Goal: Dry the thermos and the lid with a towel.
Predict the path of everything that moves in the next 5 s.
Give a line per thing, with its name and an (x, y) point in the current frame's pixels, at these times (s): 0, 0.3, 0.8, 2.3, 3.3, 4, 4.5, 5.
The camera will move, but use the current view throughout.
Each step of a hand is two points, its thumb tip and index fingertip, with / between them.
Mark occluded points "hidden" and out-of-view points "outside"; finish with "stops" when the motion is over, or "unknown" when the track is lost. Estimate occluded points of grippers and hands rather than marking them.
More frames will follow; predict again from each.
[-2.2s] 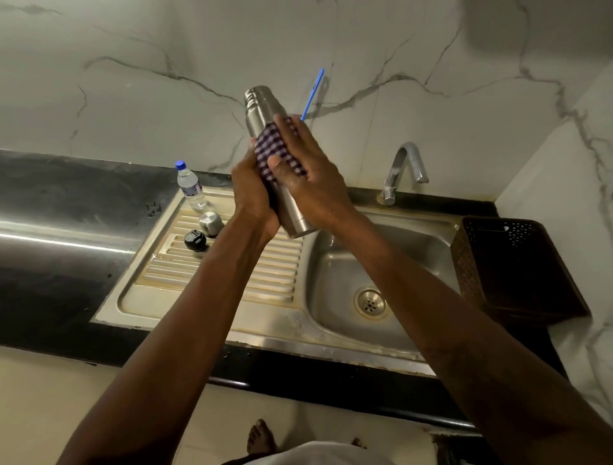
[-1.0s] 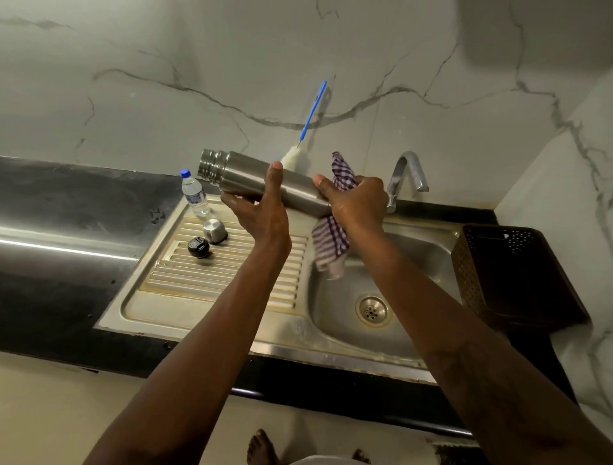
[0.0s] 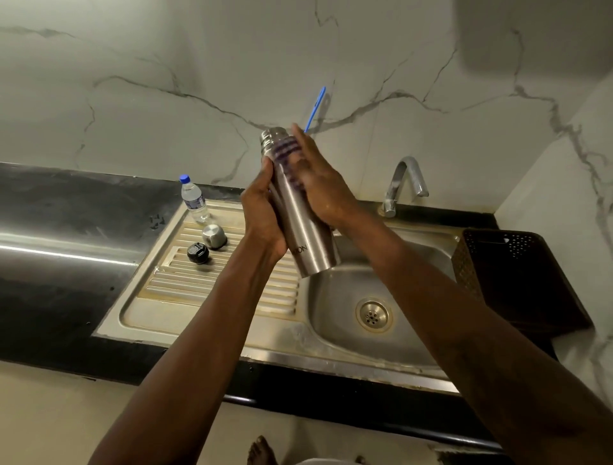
steel thermos: (298, 203) (279, 189) (253, 199) (145, 261) stops
purple checkered towel: (287, 158) (310, 267) (290, 175) (213, 264) (215, 273) (255, 271) (272, 256) (252, 225)
black thermos stopper: (198, 253) (198, 253) (198, 253) (198, 253) (198, 253) (198, 253) (220, 252) (252, 240)
left hand: (271, 164)/(298, 168) (239, 157)/(276, 162) (229, 152)/(249, 171) (159, 254)/(123, 241) (157, 274)/(128, 275) (221, 259)/(202, 249) (226, 257)/(213, 249) (267, 237)/(241, 212)
right hand: (286, 153)/(282, 133) (306, 183)/(287, 205) (263, 179)/(274, 189) (201, 246)/(219, 244) (209, 255)/(219, 252) (251, 248)/(258, 250) (270, 235)/(272, 241) (249, 229)/(248, 212)

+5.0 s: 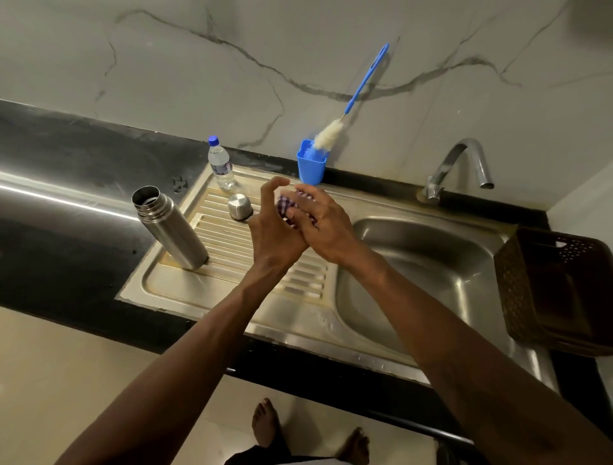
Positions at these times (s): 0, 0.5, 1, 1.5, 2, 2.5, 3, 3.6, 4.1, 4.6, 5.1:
purple checkered towel: (291, 204) (354, 226) (348, 178) (360, 180) (366, 219) (367, 164) (371, 192) (364, 218) (365, 187) (376, 228) (370, 161)
black thermos stopper: (286, 218) (347, 208) (348, 198) (349, 189) (357, 192) (354, 200) (370, 188) (365, 199) (344, 171) (363, 178) (354, 183)
left hand: (307, 219)/(282, 188) (357, 223)/(317, 186) (346, 198)/(347, 180) (346, 168)/(350, 184) (361, 200)/(355, 167) (358, 184)/(357, 179) (371, 171)/(359, 168) (363, 217)/(365, 177) (354, 187)/(345, 165) (372, 195)/(364, 160) (357, 167)/(358, 173)
right hand: (289, 208)/(287, 188) (359, 159)/(344, 187) (364, 159)/(356, 179) (365, 153)/(361, 166) (385, 156)/(369, 176) (378, 158)/(371, 163) (391, 144)/(379, 159) (377, 163)/(357, 181) (367, 159)/(371, 151) (392, 149)/(380, 178) (369, 173)/(370, 148)

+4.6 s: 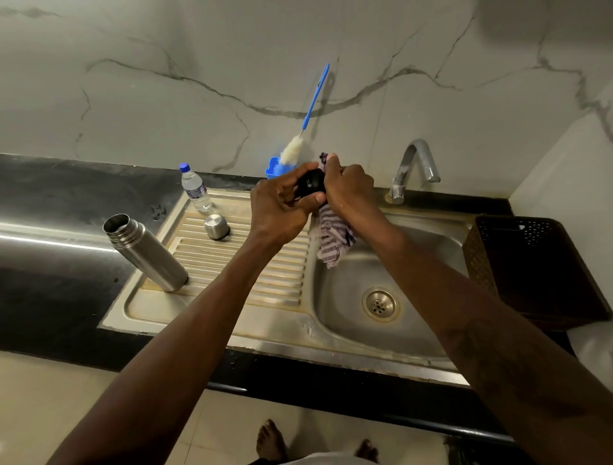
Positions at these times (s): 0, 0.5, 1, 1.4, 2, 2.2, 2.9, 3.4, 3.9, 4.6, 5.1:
purple checkered towel: (332, 228) (313, 167) (332, 160) (317, 173) (343, 209) (322, 181) (350, 211) (374, 207) (368, 206) (330, 185) (341, 191)
black thermos stopper: (310, 183) (304, 190) (311, 183) (309, 201) (325, 195) (326, 192) (328, 182) (328, 155) (326, 209) (333, 201) (334, 192)
left hand: (321, 198)/(311, 167) (305, 174)/(311, 180) (309, 177)/(312, 176) (312, 188)/(312, 180) (334, 215)/(310, 182) (333, 203)/(323, 195) (340, 199)/(317, 170) (348, 168)/(326, 153) (343, 217)/(327, 199) (360, 201)/(323, 160) (350, 200)/(314, 151)
right hand: (334, 155)/(332, 182) (312, 178)/(312, 156) (332, 161)/(330, 151) (314, 179)/(313, 157) (348, 154)/(340, 178) (313, 180)/(320, 180) (361, 153)/(343, 177) (389, 163)/(379, 183) (382, 165)/(379, 177) (339, 171)/(329, 182) (336, 183)/(339, 172)

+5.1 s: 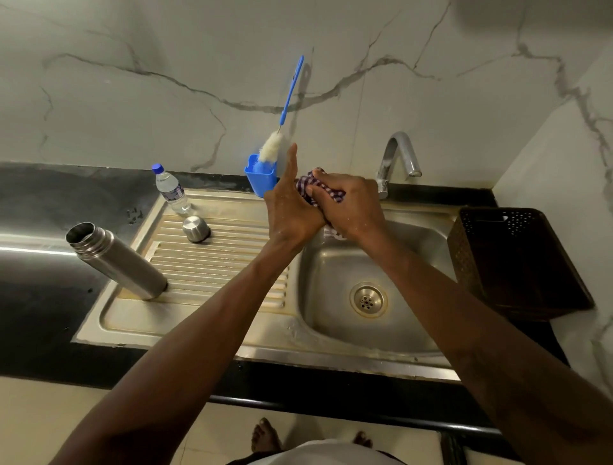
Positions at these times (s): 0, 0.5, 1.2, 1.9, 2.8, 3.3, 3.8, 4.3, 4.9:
purple checkered towel: (318, 190) (338, 187) (321, 202) (327, 182) (319, 214) (315, 189) (320, 209) (310, 188) (282, 234)
black thermos stopper: (311, 192) (313, 181) (309, 189) (307, 214) (297, 192) (299, 211) hidden hidden (249, 221)
left hand: (328, 199)/(288, 149) (323, 191)/(286, 159) (322, 201)/(312, 171) (302, 188)/(317, 192) (309, 197)/(301, 183) (292, 182)/(307, 212) (285, 171)/(298, 203) (285, 177)/(298, 214) (259, 216)/(254, 218)
right hand: (312, 182)/(316, 170) (354, 156)/(332, 165) (335, 147)/(322, 169) (315, 167)/(324, 171) (307, 165)/(309, 182) (301, 178)/(314, 158) (298, 169)/(306, 173) (300, 180)/(310, 162) (258, 210)/(251, 215)

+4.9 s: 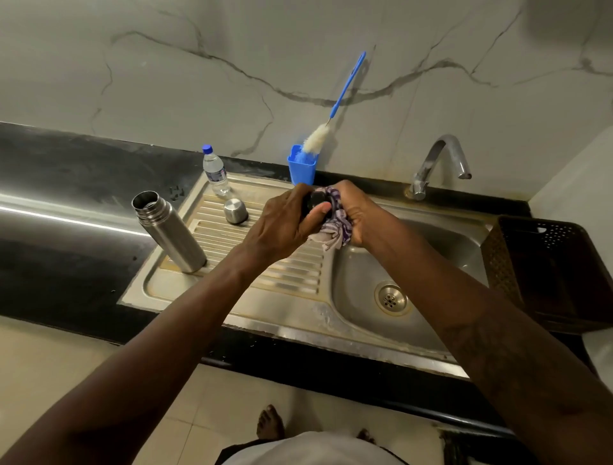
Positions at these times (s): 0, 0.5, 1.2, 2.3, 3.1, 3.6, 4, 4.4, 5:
purple checkered towel: (333, 221) (317, 224) (289, 231) (296, 222) (351, 179) (393, 181) (425, 221) (426, 159) (407, 194)
black thermos stopper: (317, 201) (265, 213) (232, 241) stops
steel cup lid: (236, 211) (236, 211) (236, 211) (244, 209) (335, 181) (384, 186) (421, 190) (412, 184) (390, 162)
left hand: (322, 199)/(312, 202) (269, 224)/(257, 203) (237, 249)/(230, 242) (258, 216)/(238, 205) (353, 200)/(339, 163) (385, 190)/(396, 205) (415, 198)/(412, 215) (410, 175)/(424, 184) (379, 171)/(392, 167)
right hand: (314, 195)/(305, 200) (310, 185)/(302, 197) (280, 203)/(272, 213) (303, 200)/(291, 207) (351, 160)/(345, 171) (396, 177)/(387, 177) (432, 176)/(419, 186) (431, 150)/(419, 163) (414, 142)/(402, 159)

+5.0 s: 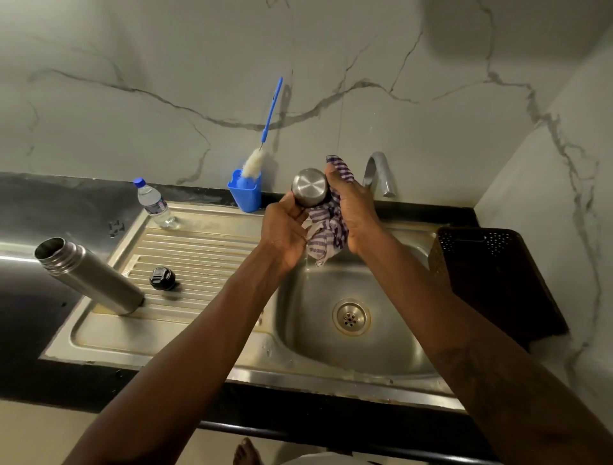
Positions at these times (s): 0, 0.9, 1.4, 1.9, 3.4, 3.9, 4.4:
purple checkered towel: (328, 219) (311, 219) (313, 210) (315, 208) (306, 200) (319, 223) (320, 198)
steel cup lid: (310, 187) (290, 224) (293, 213) (293, 217) (288, 213) (294, 214) (270, 207)
left hand: (297, 197)/(312, 191) (289, 201)/(298, 219) (292, 188)/(297, 209) (290, 187)/(298, 206) (287, 183)/(302, 220) (304, 225)/(301, 203) (263, 199)/(267, 195)
right hand: (324, 168)/(321, 183) (312, 234)/(308, 210) (321, 229)/(300, 211) (306, 213)/(304, 186) (304, 203)/(301, 188) (316, 206)/(313, 215) (311, 197)/(328, 195)

